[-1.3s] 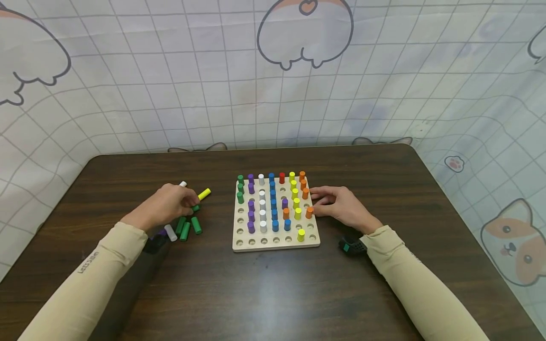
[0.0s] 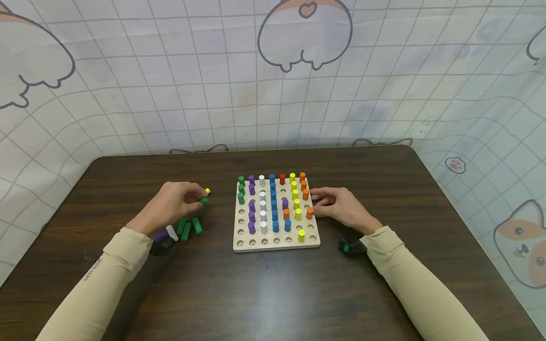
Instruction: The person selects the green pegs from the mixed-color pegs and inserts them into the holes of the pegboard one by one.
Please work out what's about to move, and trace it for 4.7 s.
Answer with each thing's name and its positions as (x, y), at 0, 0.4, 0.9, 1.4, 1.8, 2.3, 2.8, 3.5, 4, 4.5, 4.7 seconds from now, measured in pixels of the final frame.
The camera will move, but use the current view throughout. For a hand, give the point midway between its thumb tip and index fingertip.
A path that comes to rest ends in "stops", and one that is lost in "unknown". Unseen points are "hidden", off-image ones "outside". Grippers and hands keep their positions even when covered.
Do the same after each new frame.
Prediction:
green peg: (204, 201) (215, 200) (228, 198) (235, 200) (239, 202) (240, 204) stops
left hand: (206, 200) (217, 201) (230, 199) (237, 202) (239, 203) (240, 204) (240, 205) (236, 204) (222, 203) (210, 208) (207, 211)

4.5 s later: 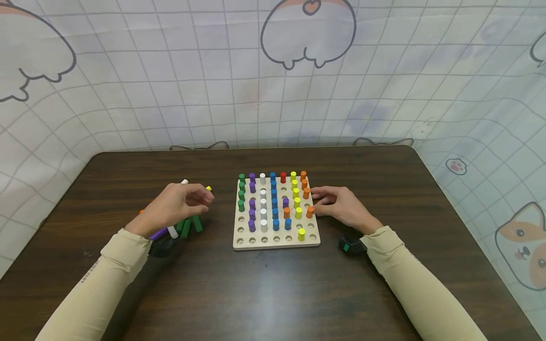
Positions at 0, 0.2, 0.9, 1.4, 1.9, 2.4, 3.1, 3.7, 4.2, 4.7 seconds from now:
green peg: (197, 224) (197, 224) (197, 224) (197, 224) (199, 223) (209, 220) (213, 219) (216, 215) (225, 209) (233, 206)
left hand: (211, 205) (207, 208) (205, 214) (205, 214) (204, 216) (214, 218) (218, 218) (221, 215) (226, 211) (235, 208)

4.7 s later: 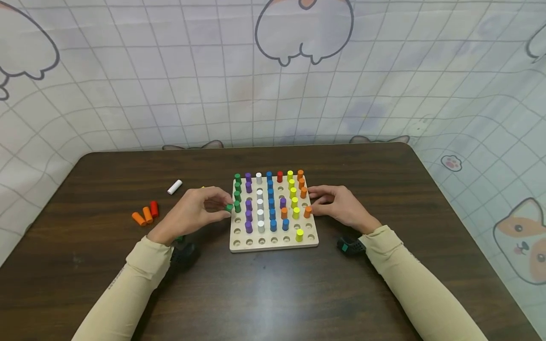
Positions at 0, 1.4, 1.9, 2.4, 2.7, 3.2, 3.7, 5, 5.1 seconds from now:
green peg: (229, 207) (237, 217) stops
green peg: (180, 235) (180, 235) (180, 235) (180, 235) (180, 235) (180, 235) (181, 233) (191, 235) (192, 235)
left hand: (231, 209) (236, 215) (227, 208) (206, 206) (196, 213) (186, 222) (187, 224) (202, 229) (202, 230)

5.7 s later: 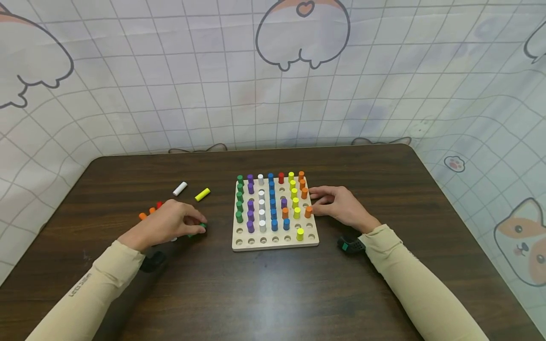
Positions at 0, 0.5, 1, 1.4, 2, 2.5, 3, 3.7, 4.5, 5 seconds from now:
green peg: (200, 227) (203, 222) (207, 221) (215, 217) (218, 220) (224, 222) (229, 221) (237, 225) (239, 227) (241, 230)
left hand: (207, 227) (207, 223) (211, 222) (217, 219) (223, 218) (227, 218) (231, 220) (238, 223) (238, 224) (244, 229)

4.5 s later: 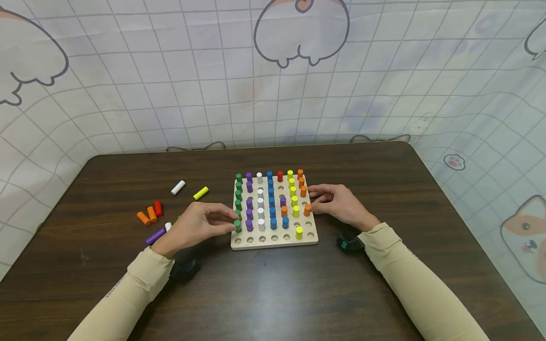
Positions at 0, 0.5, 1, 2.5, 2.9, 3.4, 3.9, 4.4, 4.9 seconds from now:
left hand: (237, 223) (243, 228) (238, 225) (184, 214) (183, 216) (191, 219) stops

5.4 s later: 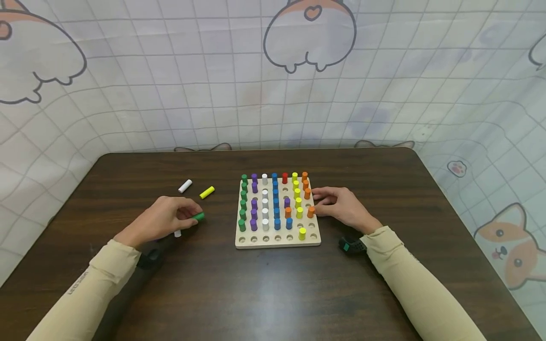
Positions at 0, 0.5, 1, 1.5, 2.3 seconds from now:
green peg: (198, 218) (210, 219) (221, 222) (232, 223) (240, 234)
left hand: (200, 219) (213, 220) (222, 223) (232, 224) (241, 234)

